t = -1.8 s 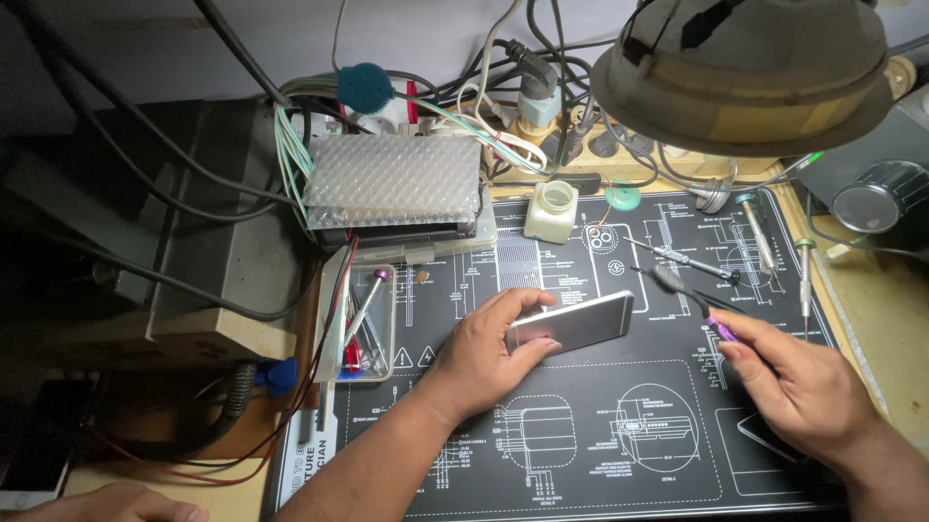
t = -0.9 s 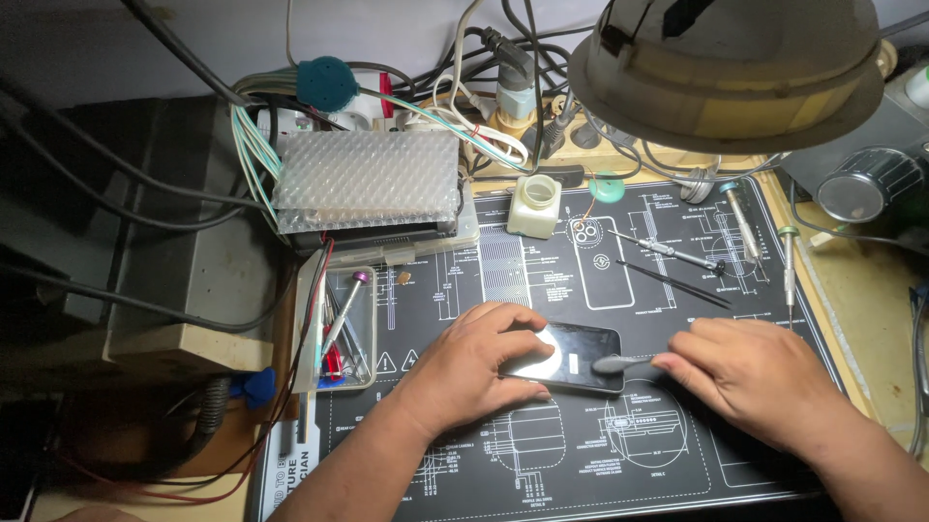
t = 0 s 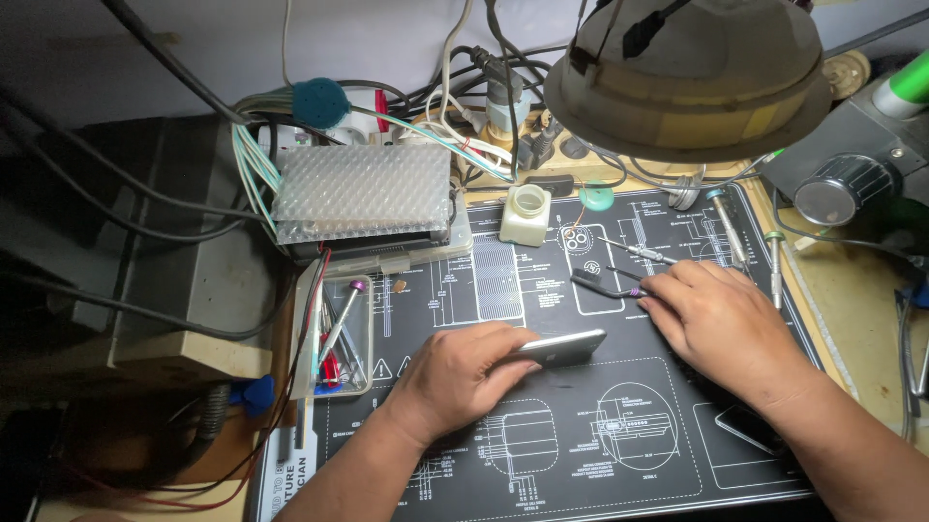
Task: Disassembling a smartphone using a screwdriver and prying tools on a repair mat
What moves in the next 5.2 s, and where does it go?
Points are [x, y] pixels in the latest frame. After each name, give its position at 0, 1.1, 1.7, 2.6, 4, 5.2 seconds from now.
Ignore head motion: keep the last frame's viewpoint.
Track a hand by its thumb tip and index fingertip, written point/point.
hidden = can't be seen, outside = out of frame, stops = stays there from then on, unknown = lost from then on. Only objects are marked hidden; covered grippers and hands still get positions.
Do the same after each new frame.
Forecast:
silver smartphone with black screen: [543, 351] [540, 356] [546, 353] [537, 355] [554, 335] [554, 340]
purple and black toothbrush: [644, 296] [659, 283] stops
left hand: [532, 363]/[536, 345] [535, 401]/[513, 280] [491, 377]/[506, 267] [529, 399]/[508, 267] [511, 379]/[520, 296] [513, 380]/[530, 300]
right hand: [646, 305]/[650, 291] [562, 425]/[546, 327] [520, 471]/[492, 385] [591, 413]/[551, 358] [606, 321]/[594, 297] [576, 314]/[598, 328]

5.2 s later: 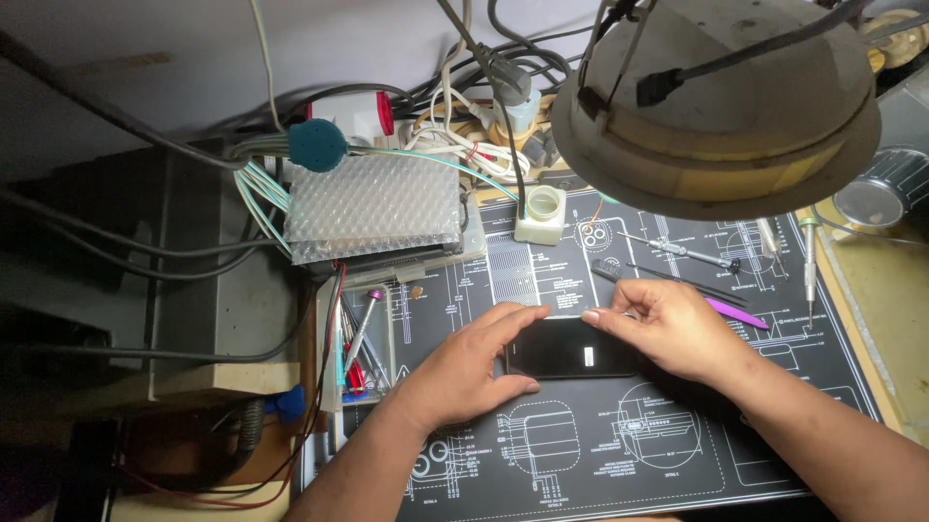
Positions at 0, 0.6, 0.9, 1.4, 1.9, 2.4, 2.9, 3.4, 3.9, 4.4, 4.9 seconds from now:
silver smartphone with black screen: [573, 348] [572, 348] [572, 348] [571, 347] [571, 348] [572, 351] [571, 358] [568, 357] [570, 340] [532, 380] [531, 379]
purple and black toothbrush: [707, 303] [707, 303] [707, 303] [707, 303] [707, 303] [707, 303] [707, 303] [707, 303] [667, 294] [652, 300] [590, 329]
left hand: [532, 393]/[548, 312] [537, 391]/[552, 313] [532, 393]/[548, 313] [534, 393]/[543, 312] [528, 393]/[533, 286] [524, 394]/[516, 277] [526, 392]/[514, 276] [530, 390]/[520, 278] [529, 354]/[531, 289] [545, 332]/[534, 330] [546, 353]/[541, 328]
right hand: [596, 319]/[618, 332] [628, 329]/[598, 326] [575, 334]/[613, 334] [571, 324]/[599, 321] [534, 330]/[572, 320] [518, 329]/[567, 323] [516, 327]/[559, 324] [524, 329]/[557, 328] [691, 283]/[694, 274] [651, 306]/[660, 295] [607, 344]/[613, 344]

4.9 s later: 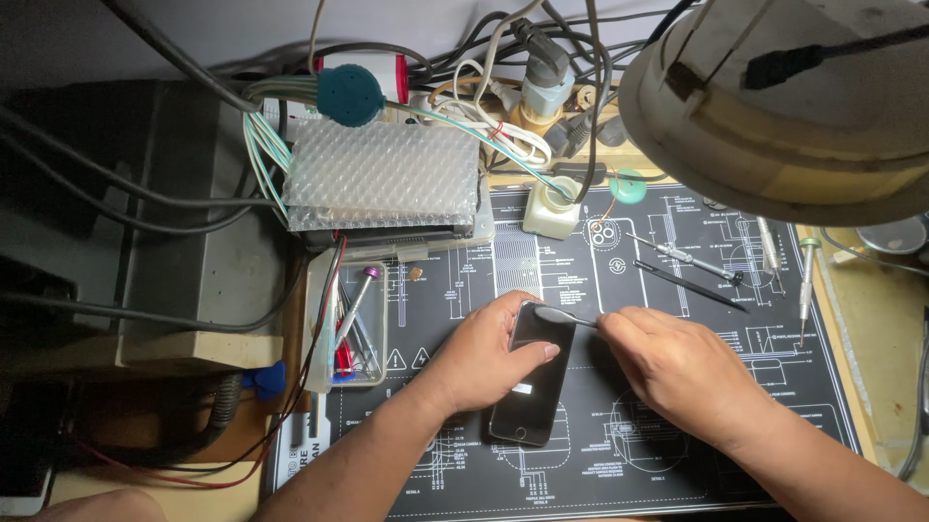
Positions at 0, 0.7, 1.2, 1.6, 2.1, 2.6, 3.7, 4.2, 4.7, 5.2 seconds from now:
purple and black toothbrush: [610, 329] [620, 328] [611, 327] [620, 334] [608, 331] [601, 329] [604, 334] [606, 343] [607, 343] [657, 324]
right hand: [611, 345]/[617, 345] [623, 344]/[635, 347] [615, 341]/[627, 350] [623, 349]/[646, 354] [617, 348]/[641, 352] [613, 346]/[639, 352] [608, 347]/[641, 358] [617, 358]/[625, 361] [621, 357]/[628, 361] [657, 333]/[659, 321]

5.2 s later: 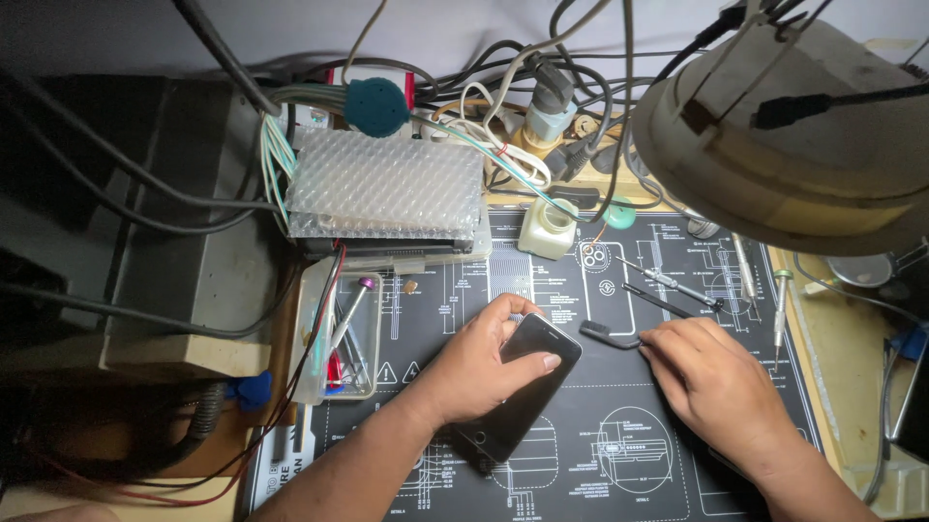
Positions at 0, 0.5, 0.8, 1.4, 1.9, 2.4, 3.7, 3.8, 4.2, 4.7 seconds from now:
silver smartphone with black screen: [520, 387] [527, 390] [522, 387] [521, 387] [520, 389] [522, 390] [519, 401] [519, 399] [538, 388] [547, 389]
black tweezers: [668, 304] [670, 307] [666, 351] [637, 400] [633, 400] [637, 397] [666, 311] [664, 309] [682, 320] [682, 320]
silver screwdriver with black cap: [675, 286] [675, 286] [675, 286] [675, 286] [675, 286] [675, 286] [675, 286] [680, 271] [676, 244] [676, 244]
left hand: [553, 360]/[538, 325] [558, 367]/[532, 361] [553, 358]/[517, 357] [552, 361]/[516, 355] [551, 362]/[519, 359] [552, 365]/[522, 360] [539, 315]/[507, 354] [521, 304]/[503, 349] [538, 333]/[553, 348] [539, 413]/[576, 327]
right hand: [645, 354]/[647, 343] [683, 327]/[703, 322] [639, 361]/[657, 346] [598, 389]/[598, 377] [592, 390]/[590, 377] [595, 388]/[591, 375] [671, 324]/[670, 311] [670, 312]/[667, 304] [554, 374]/[557, 333] [527, 391]/[585, 352]

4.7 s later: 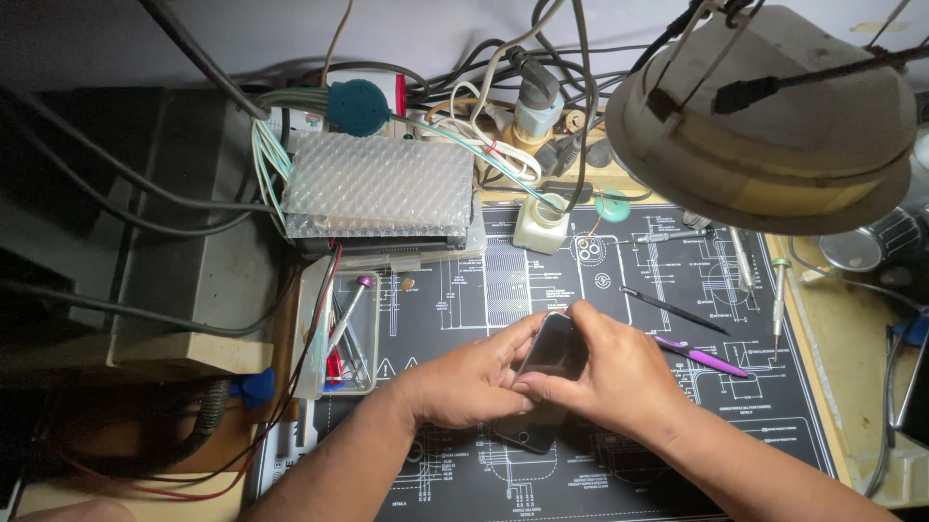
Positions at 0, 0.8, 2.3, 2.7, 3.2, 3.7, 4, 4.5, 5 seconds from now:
silver smartphone with black screen: [543, 380] [543, 388] [547, 352] [544, 348] [545, 347] [539, 344] [544, 349] [547, 362] [543, 366]
left hand: [534, 403]/[569, 319] [531, 404]/[555, 310] [549, 361]/[553, 342] [550, 359]/[551, 334] [551, 356]/[553, 336] [517, 354]/[535, 335] [534, 352]/[552, 334] [537, 366]/[554, 342] [534, 373]/[549, 351]
right hand: [524, 383]/[581, 344] [546, 346]/[560, 327] [561, 355]/[595, 349] [588, 351]/[563, 328] [586, 347]/[569, 332] [591, 340]/[573, 334] [577, 349]/[563, 341] [579, 365]/[571, 360] [587, 378]/[563, 370]

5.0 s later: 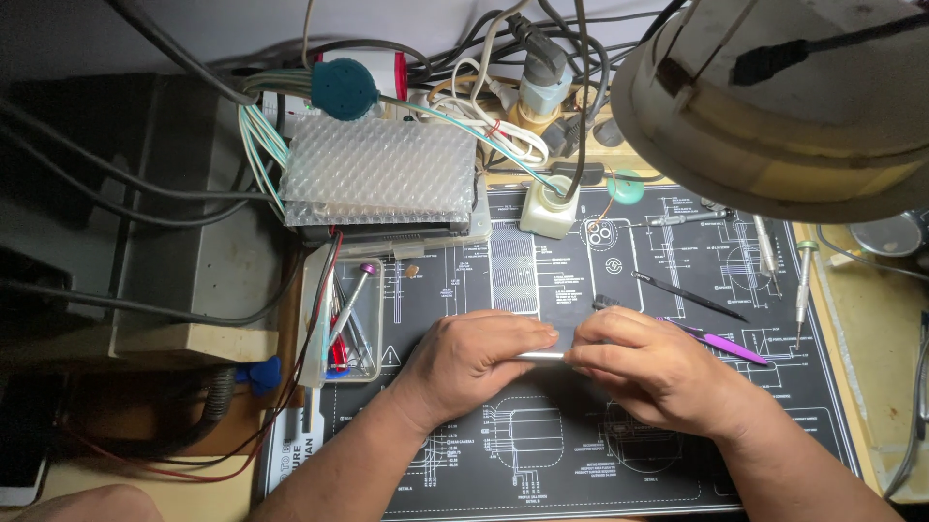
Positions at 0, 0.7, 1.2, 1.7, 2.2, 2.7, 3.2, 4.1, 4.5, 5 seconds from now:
silver smartphone with black screen: [547, 357] [547, 353] [555, 338] [544, 340] [538, 334] [554, 344] stops
purple and black toothbrush: [703, 338] [703, 338] [703, 338] [703, 338] [703, 338] [717, 301] [702, 267] [662, 276] stops
metal pump cap with tube: hidden hidden hidden hidden hidden hidden hidden [731, 222] [655, 205] [557, 198]
left hand: [538, 363]/[554, 341] [542, 353]/[561, 337] [533, 339]/[552, 314] [513, 308]/[514, 320] [536, 377]/[533, 295] [560, 384]/[545, 308] [580, 389]/[559, 312] [569, 284]/[524, 198] [549, 261]/[511, 183] [552, 234]/[532, 172]
right hand: [592, 370]/[568, 361] [586, 357]/[565, 356] [607, 342]/[604, 333] [609, 320]/[586, 311] [656, 308]/[652, 299] [677, 308]/[671, 301] [689, 269]/[686, 242] [732, 232]/[739, 215] [662, 231]/[676, 191] [595, 202]/[583, 187]

